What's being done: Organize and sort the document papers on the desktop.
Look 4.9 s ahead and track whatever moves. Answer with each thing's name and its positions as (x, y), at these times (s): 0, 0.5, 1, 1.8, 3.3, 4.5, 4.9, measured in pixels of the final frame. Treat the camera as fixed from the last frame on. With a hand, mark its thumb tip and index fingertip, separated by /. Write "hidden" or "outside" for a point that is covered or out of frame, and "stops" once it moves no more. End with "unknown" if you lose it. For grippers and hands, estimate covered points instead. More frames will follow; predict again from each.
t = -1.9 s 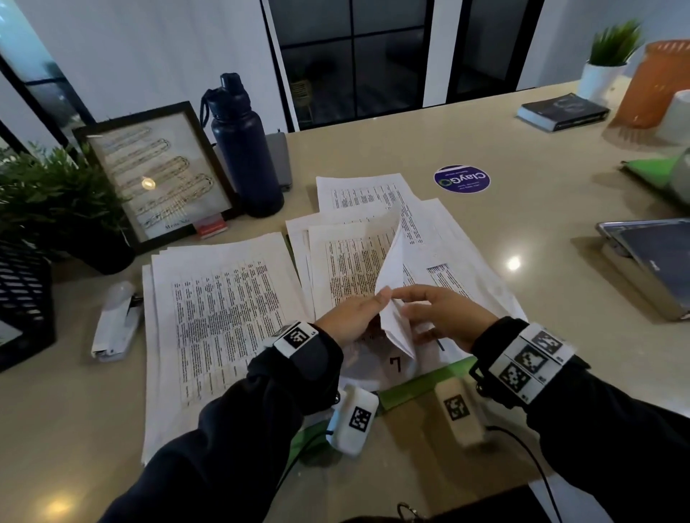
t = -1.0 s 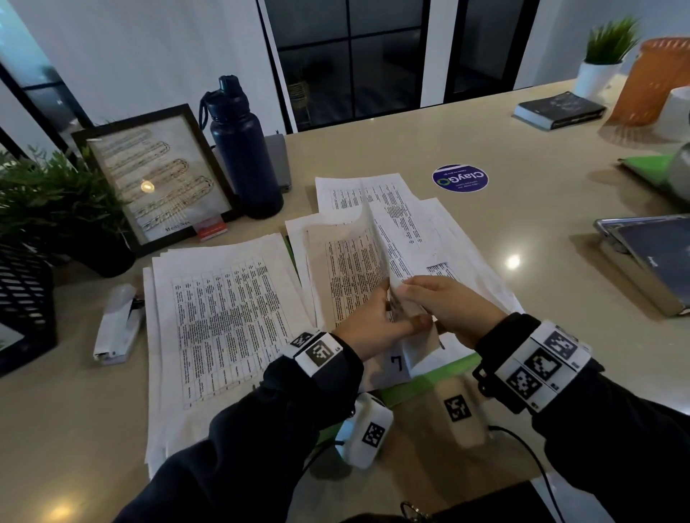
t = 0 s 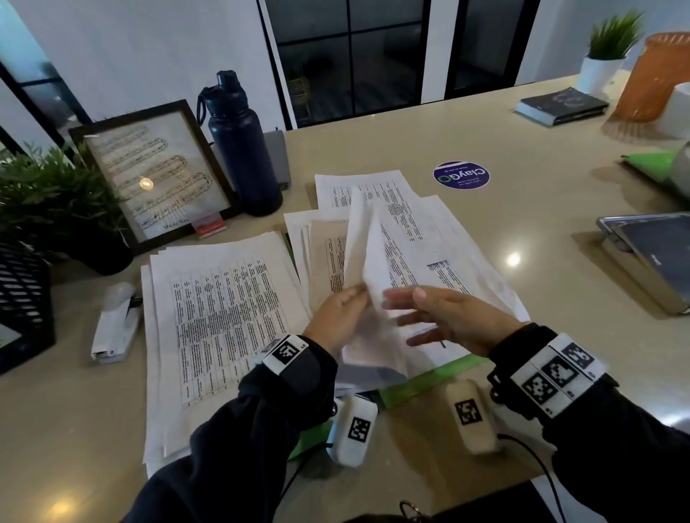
printed sheet numbered 7: (345, 270) (333, 270) (356, 258) hidden (357, 262) hidden (342, 237)
printed sheet numbered 10: hidden hidden hidden hidden hidden (439, 274) (449, 248)
left hand: (372, 293)/(375, 276) (352, 326)/(350, 289) (389, 270)/(389, 294) (306, 288)/(318, 257) (404, 281)/(411, 288) (335, 273)/(344, 229) (376, 281)/(363, 238)
right hand: (404, 291)/(386, 299) (438, 285)/(441, 287) (385, 297)/(392, 307) (427, 245)/(430, 247) (407, 289)/(413, 266) (508, 291)/(498, 277) (521, 267)/(494, 217)

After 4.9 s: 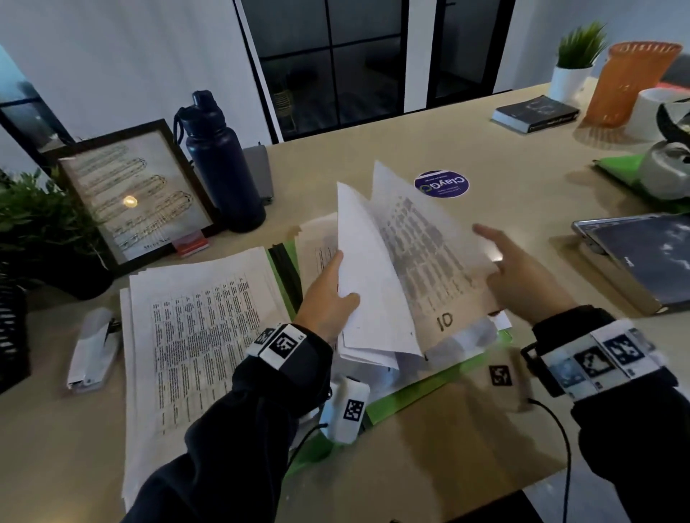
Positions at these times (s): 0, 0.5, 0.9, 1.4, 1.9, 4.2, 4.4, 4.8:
printed sheet numbered 7: (321, 253) (362, 290) (362, 291) (399, 279) (401, 287) stops
printed sheet numbered 9: hidden hidden hidden (478, 165) (404, 233) (223, 316) (230, 333) (230, 329)
printed sheet numbered 10: (429, 259) (440, 268) (441, 268) hidden hidden (243, 433) (248, 433) hidden
left hand: (358, 295)/(344, 252) (428, 320)/(422, 291) (449, 333)/(429, 289) (442, 345)/(427, 300) (295, 230)/(329, 248) (63, 325)/(62, 308) (121, 310)/(132, 293) (368, 307)/(372, 292)
right hand: (499, 275)/(470, 227) (436, 275)/(438, 310) (456, 293)/(460, 309) (522, 157)/(530, 188) (446, 183)/(410, 187) (294, 322)/(298, 314) (288, 331)/(288, 325) (462, 291)/(463, 293)

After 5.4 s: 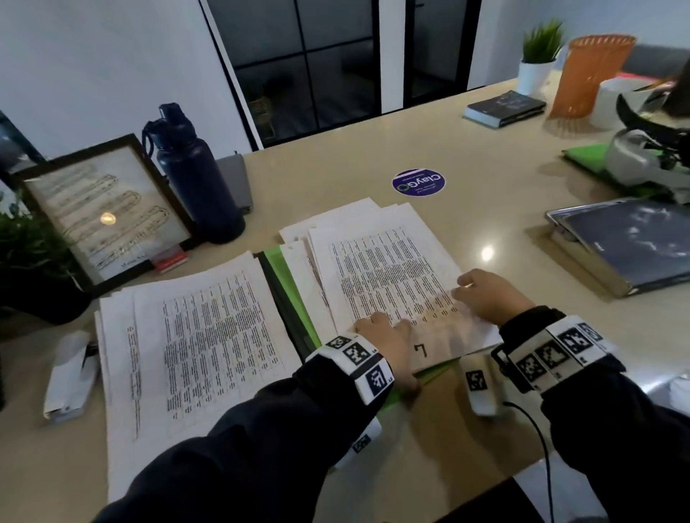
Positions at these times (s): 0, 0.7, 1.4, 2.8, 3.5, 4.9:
printed sheet numbered 7: (390, 280) (381, 261) (361, 280) (336, 268) (357, 280) outside
printed sheet numbered 8: hidden hidden hidden (425, 267) (432, 328) (210, 356)
left hand: (422, 392)/(403, 334) (373, 304)/(363, 315) (386, 294)/(399, 320) (390, 290)/(395, 294) (380, 299)/(389, 291) outside
right hand: (451, 291)/(458, 287) (482, 267)/(474, 260) (409, 289)/(415, 272) (414, 268)/(387, 273) (433, 304)/(429, 302) (276, 336)/(266, 305)

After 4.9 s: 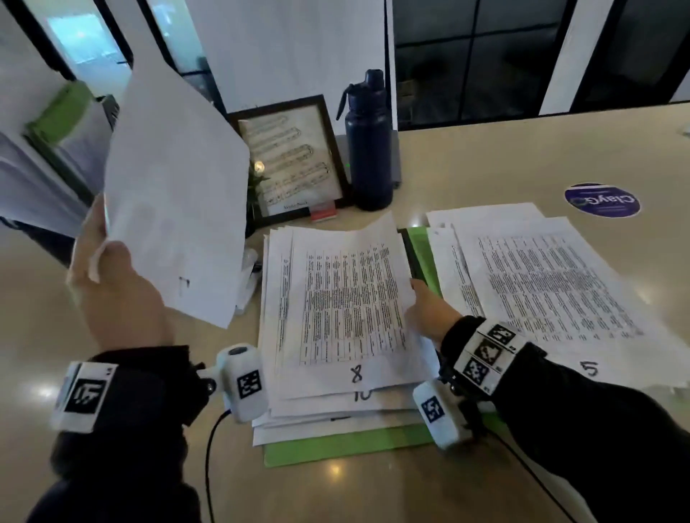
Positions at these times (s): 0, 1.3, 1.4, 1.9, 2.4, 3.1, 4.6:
printed sheet numbered 7: (178, 189) (390, 290) stops
printed sheet numbered 5: (544, 291) (544, 291) (544, 291) (559, 299) (565, 271) (512, 272) (510, 260)
printed sheet numbered 1: hidden hidden hidden hidden (573, 346) (573, 346) (541, 279)
left hand: (119, 241)/(117, 213) (530, 327)/(532, 310) (553, 346)/(546, 321) (512, 321)/(489, 315) (507, 286)/(505, 296) (454, 301)/(475, 302) (502, 313)/(508, 244)
right hand: (412, 311)/(405, 279) (641, 323)/(631, 320) (660, 333)/(654, 331) (667, 317)/(655, 294) (674, 305)/(665, 283) (629, 334)/(621, 347) (654, 335)/(648, 329)

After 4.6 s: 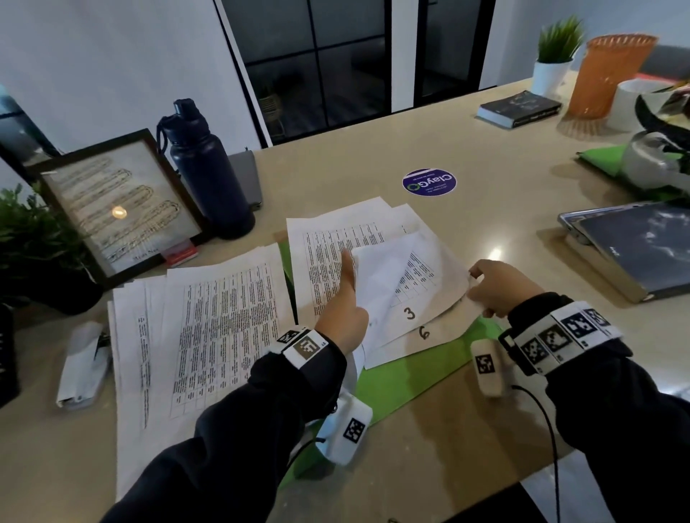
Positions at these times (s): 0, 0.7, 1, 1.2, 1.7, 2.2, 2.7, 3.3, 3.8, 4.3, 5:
printed sheet numbered 5: (336, 264) (333, 256) (352, 267) (344, 267) (336, 255) (336, 255) (336, 255) (336, 255) (352, 254) (341, 255) (188, 343)
printed sheet numbered 6: (437, 324) (484, 200) (505, 177) (473, 229) (436, 264) (441, 235) (280, 271) (215, 338) (215, 338) (215, 338) hidden
printed sheet numbered 1: (377, 270) (367, 272) (430, 325) (435, 327) (425, 325) (425, 325) (425, 325) (425, 325) (422, 316) (349, 286) (349, 286)
printed sheet numbered 3: (415, 283) (413, 260) hidden hidden hidden hidden hidden hidden hidden hidden hidden
left hand: (359, 308)/(346, 245) (364, 302)/(359, 258) (405, 352)/(406, 341) (408, 361)/(405, 348) (402, 356)/(377, 322) (401, 311)/(396, 308) (221, 298)/(235, 298) (205, 348)/(201, 364) (388, 320)/(381, 293) (385, 299)/(377, 291) (212, 399)/(244, 358)
right hand: (472, 287)/(469, 284) (556, 202)/(540, 210) (621, 189)/(598, 191) (573, 222)/(559, 225) (528, 294)/(513, 299) (522, 289)/(501, 275) (364, 288)/(341, 250) (347, 310)/(339, 304) (469, 302)/(468, 311) (420, 276)/(430, 262) (301, 291)/(296, 289)

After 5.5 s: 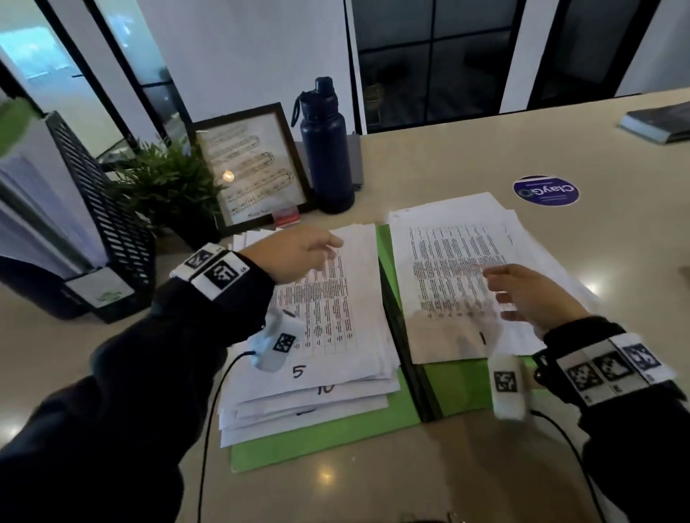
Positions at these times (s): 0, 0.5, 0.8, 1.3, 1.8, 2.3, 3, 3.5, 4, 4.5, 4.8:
printed sheet numbered 4: hidden hidden hidden hidden hidden hidden hidden hidden (521, 323) (520, 284) (682, 132)
printed sheet numbered 1: (458, 280) (475, 272) (477, 272) (487, 273) (434, 228) (449, 237) (458, 235) (465, 245) (467, 251) (455, 239) (476, 268)
printed sheet numbered 2: hidden hidden hidden hidden (492, 278) (498, 241) (499, 237) (512, 257) hidden hidden hidden
printed sheet numbered 3: hidden hidden hidden hidden hidden (518, 287) (518, 284) (531, 274) (513, 283) (505, 247) hidden
left hand: (328, 258)/(344, 246) (502, 392)/(501, 316) (504, 341)/(497, 289) (511, 381)/(504, 304) (441, 270)/(435, 246) (537, 284)/(503, 280) (452, 265)/(486, 203) (516, 299)/(504, 266) (485, 289)/(477, 297) (479, 271)/(477, 274) (527, 338)/(520, 341)
right hand: (487, 276)/(478, 274) (544, 317)/(538, 320) (540, 302)/(536, 290) (530, 305)/(526, 316) (550, 303)/(554, 298) (549, 239)/(516, 256) (567, 291)/(568, 283) (554, 282)/(545, 267) (525, 305)/(535, 321) (564, 299)/(557, 271) outside

